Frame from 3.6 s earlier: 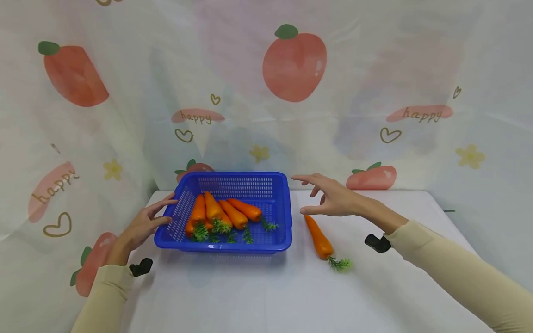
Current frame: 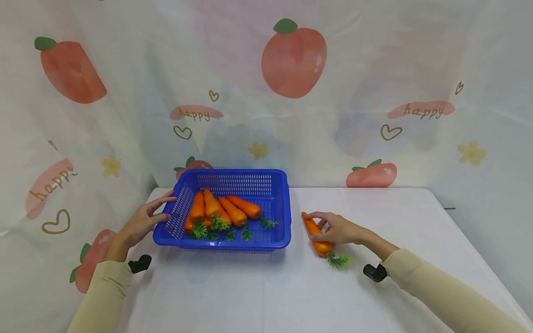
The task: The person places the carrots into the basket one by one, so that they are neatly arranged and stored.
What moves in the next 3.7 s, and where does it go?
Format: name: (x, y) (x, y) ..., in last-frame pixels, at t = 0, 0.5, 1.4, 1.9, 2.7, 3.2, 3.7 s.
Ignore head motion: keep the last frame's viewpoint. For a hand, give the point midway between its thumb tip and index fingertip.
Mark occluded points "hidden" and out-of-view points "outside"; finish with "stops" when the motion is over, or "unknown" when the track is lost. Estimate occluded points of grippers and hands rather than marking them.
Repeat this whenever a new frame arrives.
orange carrot with green leaves: (318, 237) (323, 231) (310, 195) (271, 186) (235, 198) (231, 205) (228, 207)
right hand: (318, 228) (321, 222) (309, 187) (271, 178) (234, 190) (229, 196) (226, 197)

